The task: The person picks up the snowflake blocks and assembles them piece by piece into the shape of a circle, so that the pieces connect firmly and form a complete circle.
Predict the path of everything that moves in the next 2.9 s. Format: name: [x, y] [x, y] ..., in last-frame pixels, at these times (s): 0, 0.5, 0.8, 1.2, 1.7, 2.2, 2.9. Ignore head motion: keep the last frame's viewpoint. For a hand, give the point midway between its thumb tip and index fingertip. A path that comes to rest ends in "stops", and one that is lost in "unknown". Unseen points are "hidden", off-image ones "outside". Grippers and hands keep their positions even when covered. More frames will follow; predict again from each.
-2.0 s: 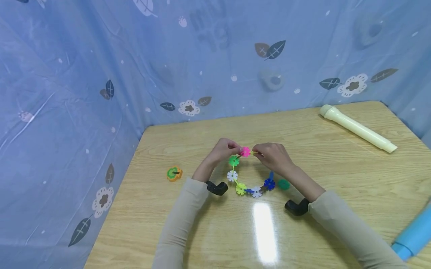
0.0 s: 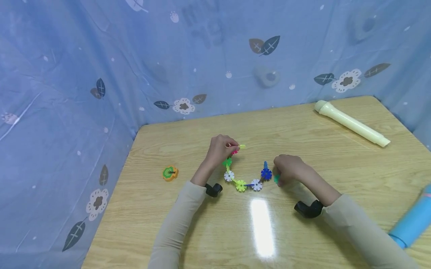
teal snowflake block: [277, 179] [275, 157] [258, 144] [253, 144] [251, 147] [246, 149] [244, 150]
right hand: [282, 180] [278, 159] [261, 144] [256, 143] [254, 146] [253, 147] [255, 152]

